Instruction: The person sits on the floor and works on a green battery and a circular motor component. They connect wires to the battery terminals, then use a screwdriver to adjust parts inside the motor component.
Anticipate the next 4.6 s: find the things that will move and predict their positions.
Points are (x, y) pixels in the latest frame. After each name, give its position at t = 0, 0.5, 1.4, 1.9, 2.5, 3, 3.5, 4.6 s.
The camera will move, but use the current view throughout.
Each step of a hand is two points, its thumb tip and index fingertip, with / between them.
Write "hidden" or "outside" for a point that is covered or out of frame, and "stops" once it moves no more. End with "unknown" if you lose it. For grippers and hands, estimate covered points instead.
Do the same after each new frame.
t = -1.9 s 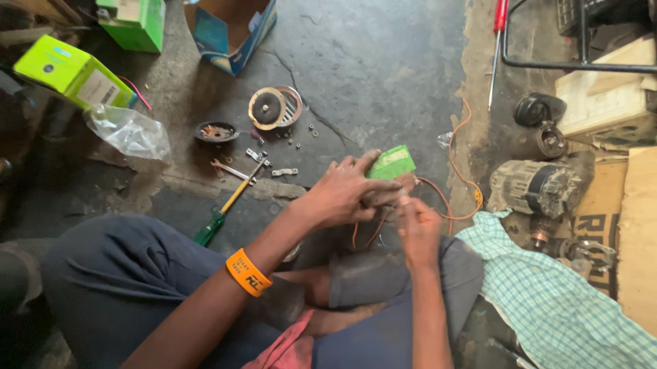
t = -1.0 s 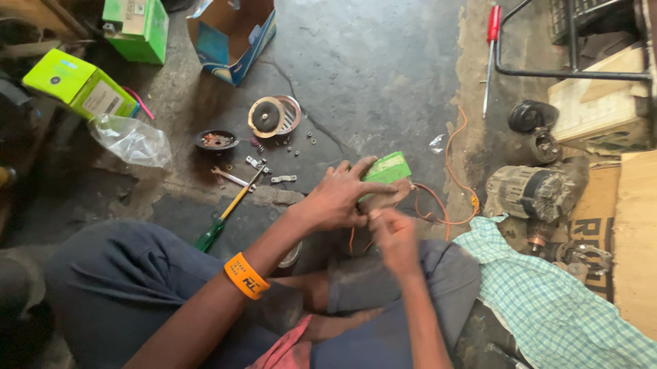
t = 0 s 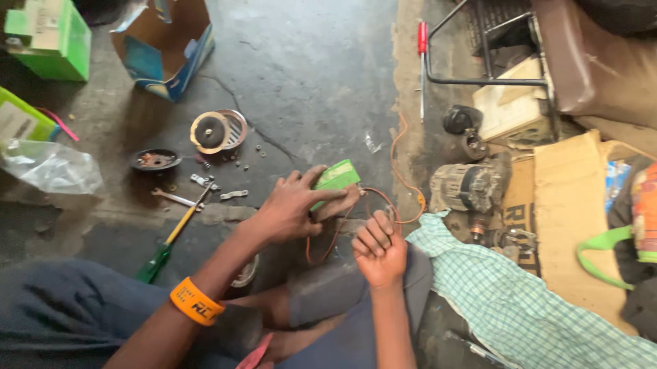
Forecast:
right hand: (388, 217)/(389, 235) (396, 223)/(405, 238) (344, 211)/(342, 229) (336, 215)/(333, 231) (343, 208)/(344, 228) (337, 219)/(339, 236) (417, 219)/(420, 238) (264, 251)/(266, 244)

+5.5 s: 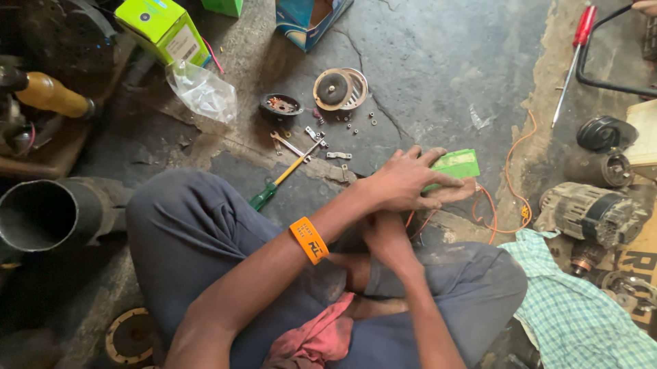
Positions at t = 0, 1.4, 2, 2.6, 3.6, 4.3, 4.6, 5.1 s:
round white-rimmed motor component: (343, 230) (343, 230) (343, 230) (343, 230) (343, 230) (343, 230) (359, 241) (393, 267)
small metal bushing: hidden (465, 192) (446, 203) (464, 193) hidden (460, 201) (458, 199) (463, 195)
left hand: (434, 211)/(461, 186) (433, 210)/(458, 181) (436, 212)/(462, 185) (437, 210)/(467, 185) (434, 210)/(470, 183) (443, 214)/(466, 153) (343, 232)/(377, 200) (397, 296)/(400, 248)
right hand: (364, 215)/(365, 205) (462, 195)/(464, 192) (450, 201)/(454, 199) (462, 199)/(464, 197) (454, 203)/(457, 203) (460, 203)/(464, 201) (457, 200)/(459, 197) (462, 198)/(464, 197)

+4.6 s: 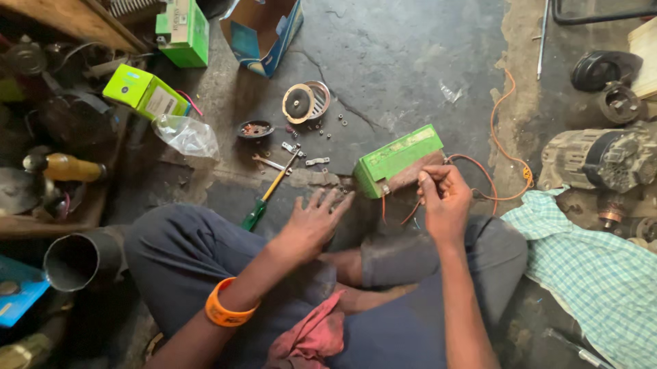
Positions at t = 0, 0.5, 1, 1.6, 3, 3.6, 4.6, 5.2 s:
round white-rimmed motor component: (328, 238) (349, 254) outside outside (388, 353) (388, 353) hidden hidden
red rag: (311, 334) (311, 334) (342, 345) (417, 351) (369, 352) stops
left hand: (325, 232)/(348, 194) (361, 282)/(357, 235) outside outside/(392, 333) (398, 192)/(395, 157) (398, 190)/(399, 167) (410, 196)/(412, 171) (408, 199)/(411, 173)

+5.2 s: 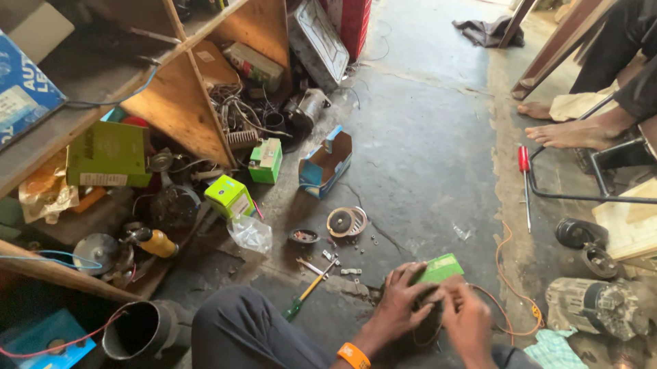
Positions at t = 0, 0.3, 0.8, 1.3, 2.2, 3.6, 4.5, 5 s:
small metal bushing: hidden hidden hidden hidden (546, 353) outside outside (564, 363)
right hand: (447, 294)/(449, 287) (453, 292)/(456, 289) (449, 293)/(453, 293) (453, 286)/(455, 285) (552, 356)/(549, 345) outside outside outside/(568, 354)

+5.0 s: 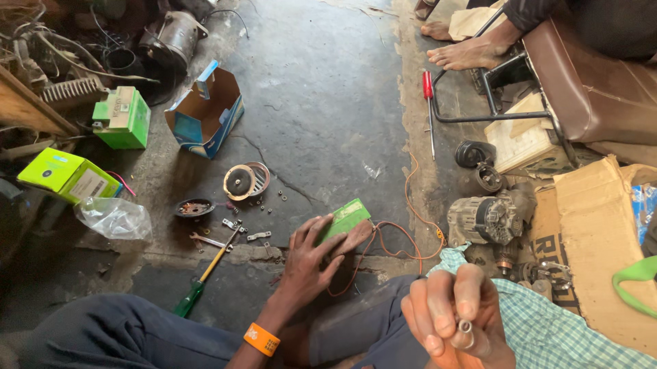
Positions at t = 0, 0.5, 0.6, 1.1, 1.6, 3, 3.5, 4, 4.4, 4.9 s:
small metal bushing: (465, 326) (463, 322) (463, 322) (452, 310) (389, 216) (366, 233) (377, 229) (373, 233) (370, 230) (365, 227)
right hand: (460, 336)/(468, 315) (470, 326)/(456, 309) (473, 330)/(458, 310) (461, 315)/(448, 301) (397, 224)/(392, 213) (367, 234)/(370, 231) (381, 232)/(379, 227) (381, 230)/(373, 231) (375, 231)/(370, 228) (366, 228)/(368, 223)

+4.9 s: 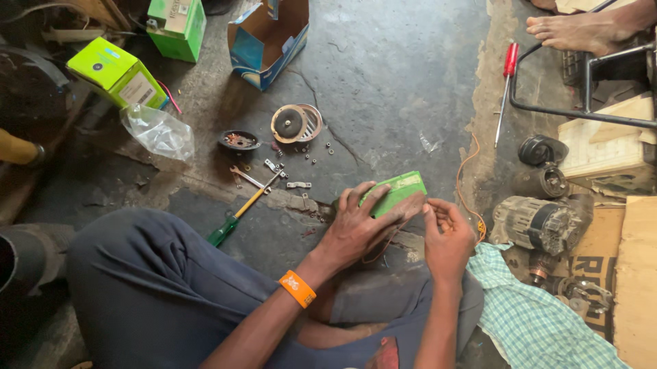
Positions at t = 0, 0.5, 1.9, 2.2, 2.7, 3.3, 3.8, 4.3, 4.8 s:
small metal bushing: (425, 206) (406, 205) hidden hidden hidden (439, 211) (434, 214) (429, 213) (423, 205)
left hand: (392, 228)/(405, 209) (393, 227)/(396, 205) stops
right hand: (426, 208)/(429, 203) (406, 206)/(409, 206) (408, 210)/(411, 211) (414, 209)/(417, 208) (412, 212)/(416, 212) (451, 217)/(444, 212) (442, 218)/(436, 211) (438, 218)/(435, 208) (416, 209)/(419, 210)

